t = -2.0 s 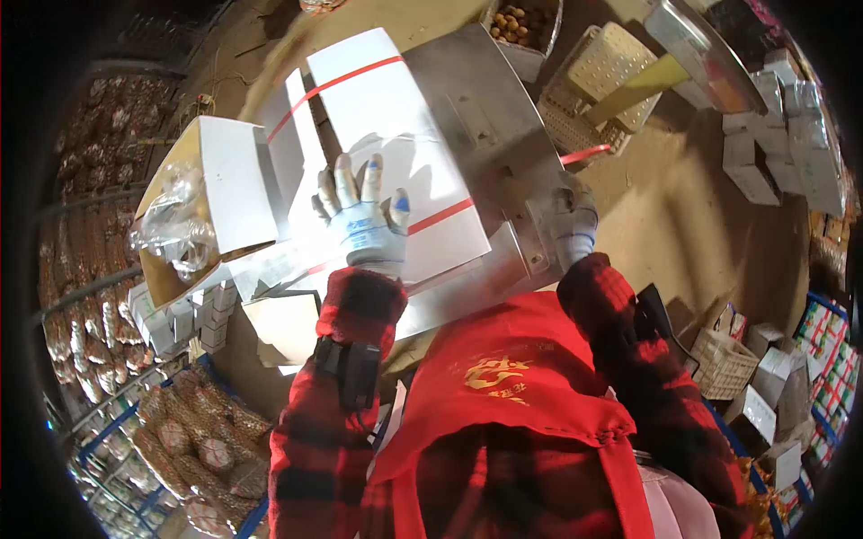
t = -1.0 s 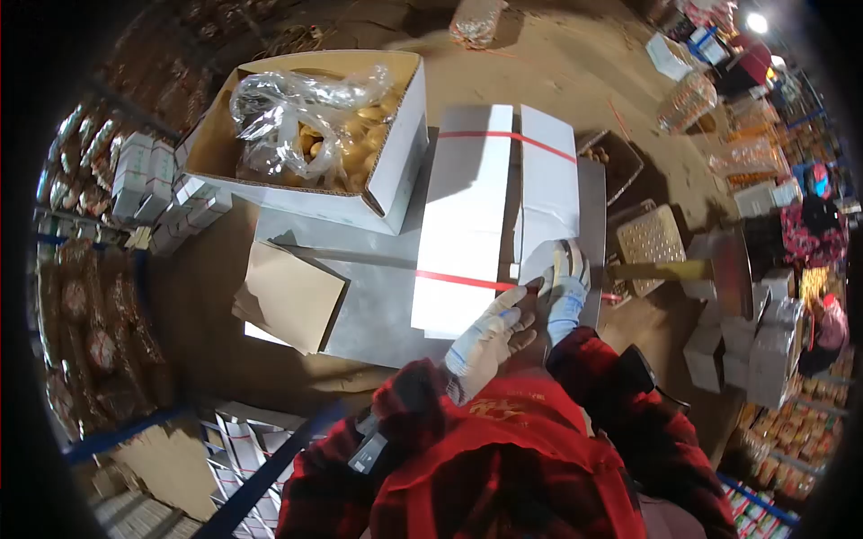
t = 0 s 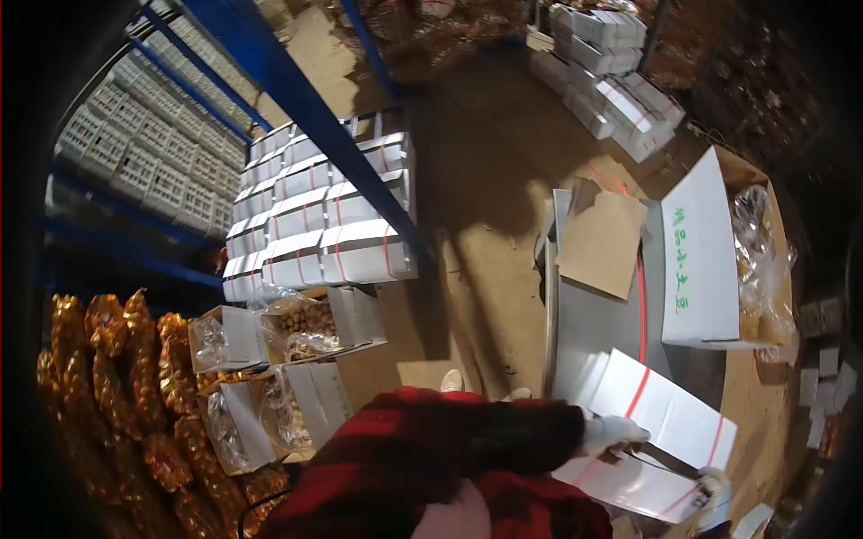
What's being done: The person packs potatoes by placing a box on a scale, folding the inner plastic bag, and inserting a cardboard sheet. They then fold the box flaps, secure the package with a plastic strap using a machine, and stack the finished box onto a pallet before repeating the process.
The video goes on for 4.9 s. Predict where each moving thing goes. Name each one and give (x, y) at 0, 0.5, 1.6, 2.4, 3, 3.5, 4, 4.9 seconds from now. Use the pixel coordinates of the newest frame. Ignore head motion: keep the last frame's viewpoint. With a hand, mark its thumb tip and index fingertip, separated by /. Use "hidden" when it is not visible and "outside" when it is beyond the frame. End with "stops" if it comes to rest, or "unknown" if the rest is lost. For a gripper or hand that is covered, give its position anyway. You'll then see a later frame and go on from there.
white box with red straps: (647, 438) (507, 427) (450, 110) (428, 34) (399, 24) (383, 20) (369, 29) (316, 79)
left hand: (649, 433)/(638, 446) (455, 454)/(451, 450) (398, 125)/(394, 135) (410, 28)/(409, 34) (390, 12)/(388, 19) (380, 1)/(377, 7) (361, 11)/(359, 17) (309, 70)/(309, 73)
right hand: (705, 480)/(705, 469) (546, 532)/(550, 532) (535, 147)/(531, 141) (486, 27)/(484, 26) (443, 4)/(442, 6) (423, 1)/(423, 2) (404, 6)/(403, 7) (338, 70)/(338, 71)

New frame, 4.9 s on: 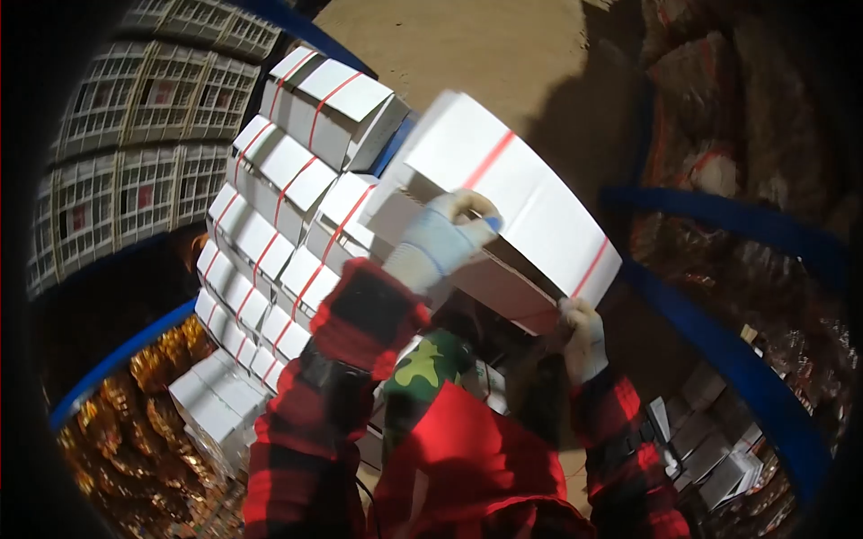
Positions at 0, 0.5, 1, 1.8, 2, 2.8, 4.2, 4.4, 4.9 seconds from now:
white box with red straps: (496, 216) (456, 172) (459, 175) (448, 180) (448, 180) hidden hidden hidden hidden
left hand: (501, 220)/(492, 214) (423, 163)/(424, 129) (418, 162)/(420, 133) (411, 469)/(407, 458) (490, 499)/(485, 491) outside outside outside outside
right hand: (566, 317)/(562, 311) (468, 221)/(462, 217) (477, 214)/(471, 205) (611, 397)/(603, 395) (608, 405)/(599, 406) (460, 536)/(460, 532) outside outside outside

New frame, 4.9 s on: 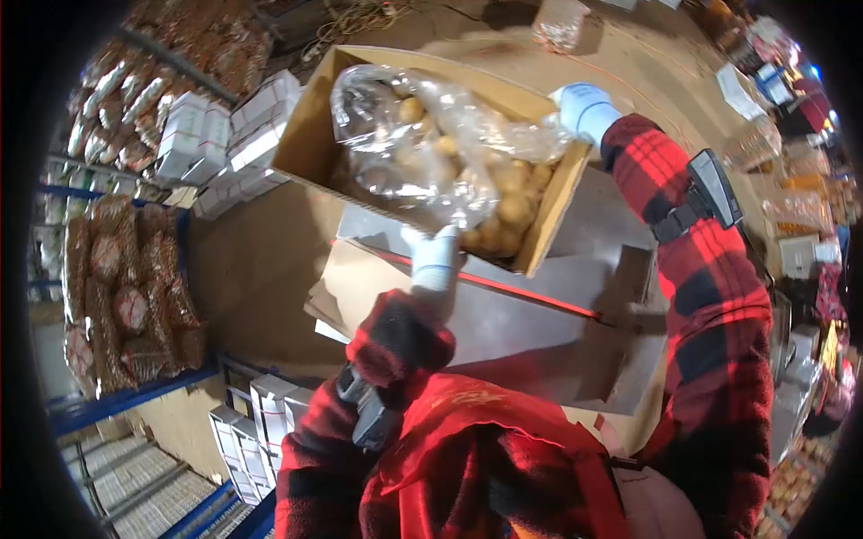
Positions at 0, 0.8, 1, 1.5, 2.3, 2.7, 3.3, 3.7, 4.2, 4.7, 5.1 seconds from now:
white box of potatoes with open flaps: (434, 155) (574, 382) (575, 390) (544, 350) (565, 374) (574, 392) (584, 378) stops
clear plastic liner bag: (429, 146) (581, 418) (590, 430) (565, 389) (582, 399) (598, 420) (586, 414) (593, 384) (600, 387) (573, 421) (573, 421)
thin brown cardboard sheet: (364, 286) (364, 286) (364, 286) (364, 286) (364, 286) (364, 286) (364, 286) (364, 286) (379, 294) (394, 324) outside
left hand: (461, 226)/(435, 215) (493, 449)/(485, 422) (511, 448)/(505, 411) (474, 339)/(468, 319) (527, 407)/(528, 390) (539, 432)/(533, 407) (543, 485)/(555, 471) (428, 345)/(406, 312) (413, 340)/(407, 314) (401, 340)/(403, 336) (458, 479)/(485, 457)
right hand: (553, 122)/(557, 110) (593, 489)/(598, 489) (596, 484)/(600, 482) (594, 478)/(595, 472) (609, 480)/(614, 473) (627, 476)/(656, 455) (567, 442)/(570, 422) (592, 369)/(592, 360) (587, 371)/(595, 361) (601, 412)/(622, 378) outside

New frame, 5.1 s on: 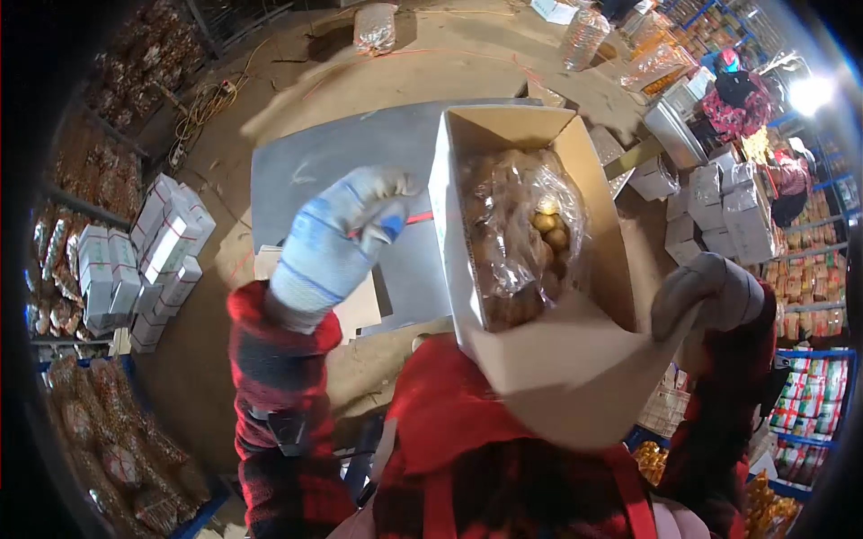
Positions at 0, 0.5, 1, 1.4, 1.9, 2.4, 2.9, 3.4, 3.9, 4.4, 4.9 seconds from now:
white box of potatoes with open flaps: (529, 236) (529, 236) (513, 247) (521, 254) (506, 247) (505, 248) (517, 239) (525, 251) (517, 248) (510, 241) (516, 242)
thin brown cardboard sheet: (587, 375) (524, 247) (523, 258) (540, 274) (540, 274) (540, 274) (540, 274) (530, 249) (537, 248) (524, 236) (529, 241)
left hand: (410, 233)/(422, 202) (526, 240)/(526, 208) (549, 230)/(531, 190) (551, 216)/(542, 189) (540, 163)/(528, 143) (510, 145)/(501, 126) (524, 181)/(501, 159) (510, 253)/(497, 223) (522, 250)/(514, 225) (527, 248)/(519, 216) (530, 254)/(526, 228)
right hand: (667, 325)/(658, 318) (550, 194)/(554, 179) (540, 154)/(520, 137) (543, 208)/(526, 192) (620, 170)/(610, 154) (539, 187)/(541, 159) (541, 187)/(539, 159) (600, 243)/(586, 222) (591, 250)/(583, 229) (546, 258)/(555, 225) (554, 252)/(562, 223)

